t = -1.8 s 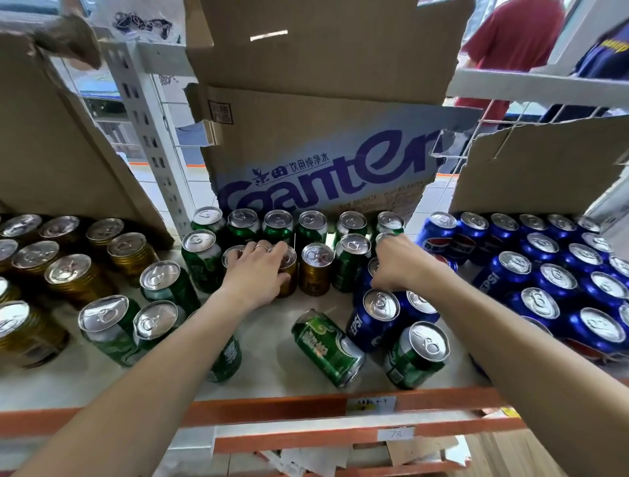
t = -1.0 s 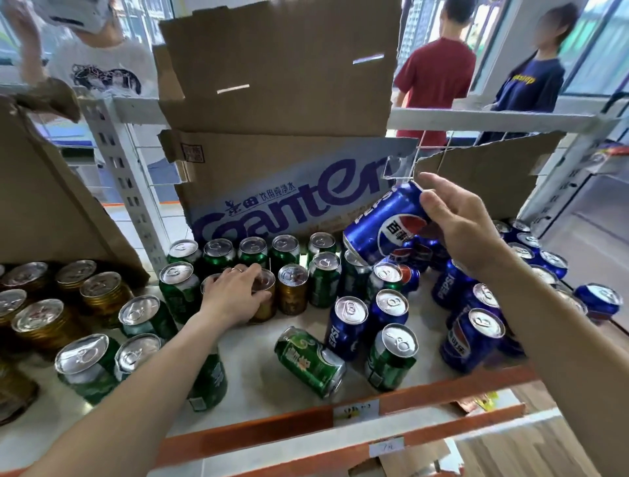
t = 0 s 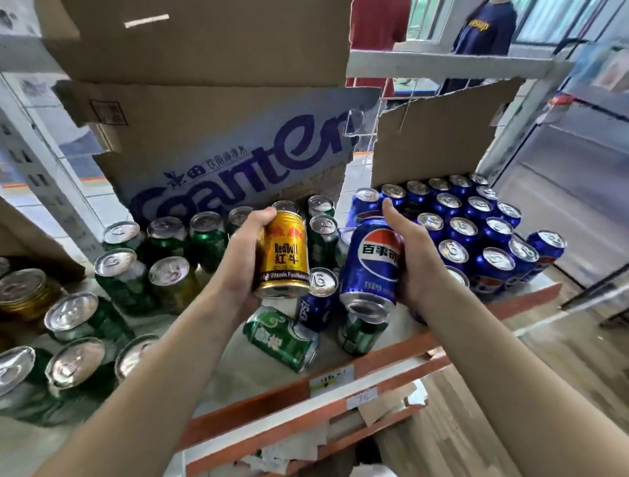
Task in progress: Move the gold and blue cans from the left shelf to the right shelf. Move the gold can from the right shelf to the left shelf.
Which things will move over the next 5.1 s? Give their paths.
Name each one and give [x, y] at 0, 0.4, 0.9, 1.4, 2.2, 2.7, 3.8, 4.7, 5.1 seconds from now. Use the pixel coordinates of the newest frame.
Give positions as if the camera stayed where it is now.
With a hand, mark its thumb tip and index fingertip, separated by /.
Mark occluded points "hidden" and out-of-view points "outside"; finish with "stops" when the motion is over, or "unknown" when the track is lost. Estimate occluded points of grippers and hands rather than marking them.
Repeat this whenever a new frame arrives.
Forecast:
blue Pepsi can: [374, 266] [438, 248] [460, 178] [433, 182] [417, 208] stops
gold Red Bull can: [283, 254] [355, 245] [416, 206] [410, 197] [396, 213] [340, 231] outside outside outside
left hand: [275, 210]/[291, 223] [364, 198]/[364, 215] [450, 172]/[421, 178] [440, 166]/[400, 166] [421, 186]/[378, 182] [360, 207]/[336, 197] outside outside outside
right hand: [375, 202]/[354, 228] [444, 206]/[439, 216] [465, 159]/[466, 144] [433, 177]/[436, 157] [414, 208]/[424, 203] [349, 221]/[329, 191] outside outside outside

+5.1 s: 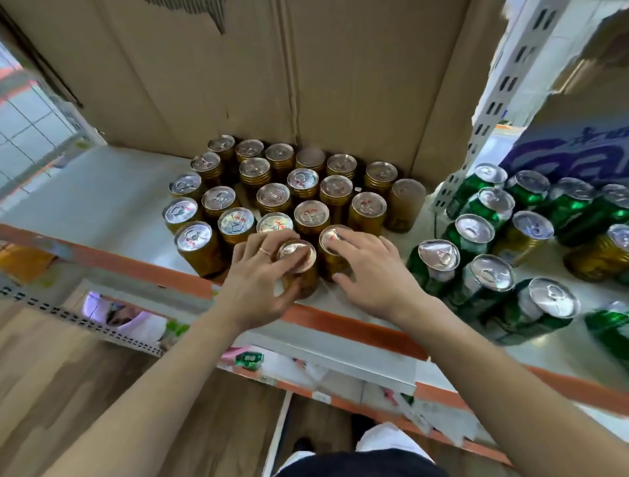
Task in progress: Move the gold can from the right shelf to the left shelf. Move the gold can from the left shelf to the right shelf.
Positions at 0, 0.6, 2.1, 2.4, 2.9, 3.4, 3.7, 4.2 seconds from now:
gold Red Bull can: [522, 237] [522, 237] [522, 237] [522, 237] [522, 237] [536, 238] outside outside
gold Red Bull can: [599, 254] [599, 254] [599, 254] [599, 254] [599, 254] [603, 251] outside outside
left hand: [300, 282]/[302, 252] [315, 266]/[314, 223] outside outside [563, 242]/[562, 200] [557, 243]/[542, 200] outside outside
right hand: [334, 273]/[325, 235] [353, 284]/[362, 237] outside outside outside [624, 264]/outside outside outside

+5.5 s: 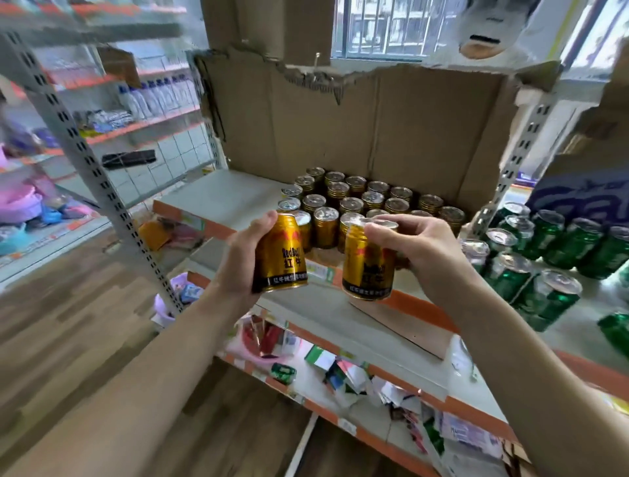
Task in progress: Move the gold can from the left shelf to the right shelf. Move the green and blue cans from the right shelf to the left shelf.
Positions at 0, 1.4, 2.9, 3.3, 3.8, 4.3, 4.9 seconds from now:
gold Red Bull can: [280, 253] [254, 165] [267, 174] [274, 178] [269, 163] hidden hidden
gold Red Bull can: [370, 260] [296, 152] [287, 168] [289, 166] [289, 166] hidden hidden
left hand: [277, 212]/[291, 221] [257, 153]/[255, 147] [274, 181]/[277, 171] [282, 185]/[285, 173] [303, 167]/[312, 162] [409, 224]/[423, 205] [580, 307]/[594, 280]
right hand: [366, 229]/[365, 223] [290, 142]/[299, 138] [291, 170]/[302, 161] [302, 176]/[314, 165] [326, 179]/[342, 166] [448, 233]/[473, 217] outside

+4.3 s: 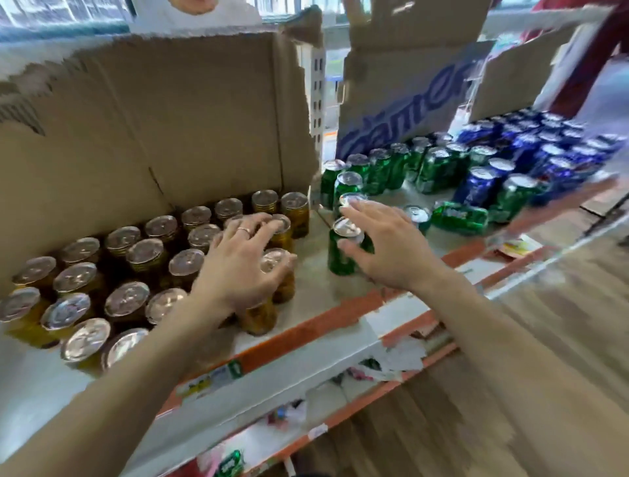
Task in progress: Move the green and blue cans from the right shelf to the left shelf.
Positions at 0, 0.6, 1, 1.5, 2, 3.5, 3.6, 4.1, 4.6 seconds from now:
blue Pepsi can: [476, 187] [476, 187] [476, 187] [476, 187] [476, 187] [476, 185] [475, 185] [486, 150] [548, 117]
blue Pepsi can: [498, 174] [498, 174] [498, 174] [498, 174] [498, 174] [493, 167] [492, 168] [523, 144] [585, 124]
left hand: [292, 255]/[280, 219] [460, 234]/[439, 203] [489, 204]/[471, 181] [549, 196]/[523, 177] [628, 204]/[586, 184] [490, 188]/[460, 166] [490, 188]/[461, 170] [500, 150]/[475, 134] [566, 115]/[542, 102]
right hand: [339, 240]/[339, 205] [511, 232]/[515, 202] [513, 209]/[515, 189] [563, 200]/[562, 183] outside [492, 171]/[482, 161] [494, 174]/[489, 166] [525, 132]/[512, 126] [594, 107]/[592, 101]

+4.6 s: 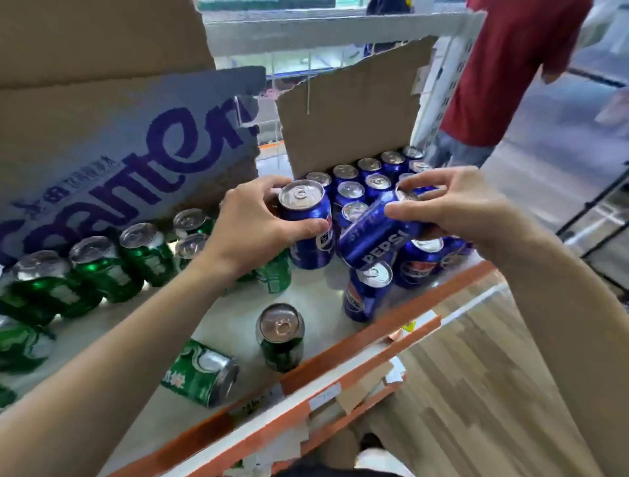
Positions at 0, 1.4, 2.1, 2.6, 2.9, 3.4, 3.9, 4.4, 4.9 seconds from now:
blue Pepsi can: [308, 223] [530, 221] [502, 239] [492, 237] [474, 236] [456, 239] [453, 241] [447, 237] [429, 238]
blue Pepsi can: [378, 232] [513, 217] [471, 196] [482, 193] [484, 192] [479, 198] [471, 201] [475, 199] hidden
blue Pepsi can: [470, 222] [470, 222] [470, 222] [470, 222] [470, 223] [474, 232] [469, 236] [473, 233] [471, 238]
left hand: [329, 226]/[305, 192] [562, 231]/[522, 196] [526, 250]/[494, 219] [512, 245]/[478, 222] [492, 248]/[457, 229] [469, 251]/[437, 215] [466, 247]/[437, 206] [459, 249]/[432, 207] [456, 227]/[410, 199]
right hand: [382, 210]/[391, 190] [514, 207]/[512, 191] [464, 184]/[456, 179] [483, 212]/[456, 186] [494, 230]/[455, 195] [494, 240]/[460, 183] [482, 250]/[458, 191] [476, 253]/[466, 194] [481, 202]/[448, 168]

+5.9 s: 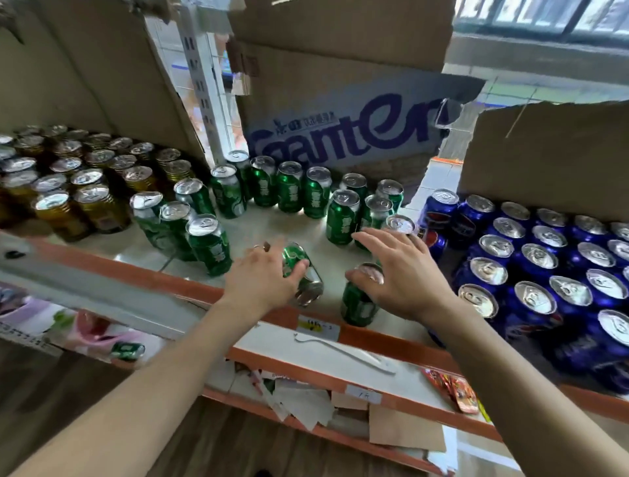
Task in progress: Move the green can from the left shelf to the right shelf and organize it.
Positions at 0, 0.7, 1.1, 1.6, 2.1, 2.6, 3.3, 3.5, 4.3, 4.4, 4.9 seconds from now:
green Sprite can: [302, 273] [296, 242] [287, 235] [282, 234] stops
green Sprite can: [362, 296] [341, 267] [331, 251] stops
blue Pepsi can: [433, 243] [433, 243] [433, 243] [429, 238] [412, 243] [452, 240] hidden hidden hidden hidden hidden
left hand: [305, 261]/[282, 241] [301, 255]/[289, 210] [295, 255]/[281, 211] [391, 212]/[379, 181] [413, 243]/[402, 210] [410, 244]/[397, 214] [354, 205]/[339, 186] [276, 211]/[256, 193] [147, 220]/[143, 198] [156, 212]/[155, 194] [204, 181]/[198, 162]
right hand: [348, 269]/[352, 228] [328, 268]/[336, 230] [316, 249]/[328, 213] [426, 238]/[436, 231] [418, 252]/[427, 237] [451, 233]/[464, 226] [385, 200]/[381, 174] [313, 207]/[310, 179] [184, 226]/[199, 197] [191, 224]/[208, 195] [267, 237]/[276, 197]

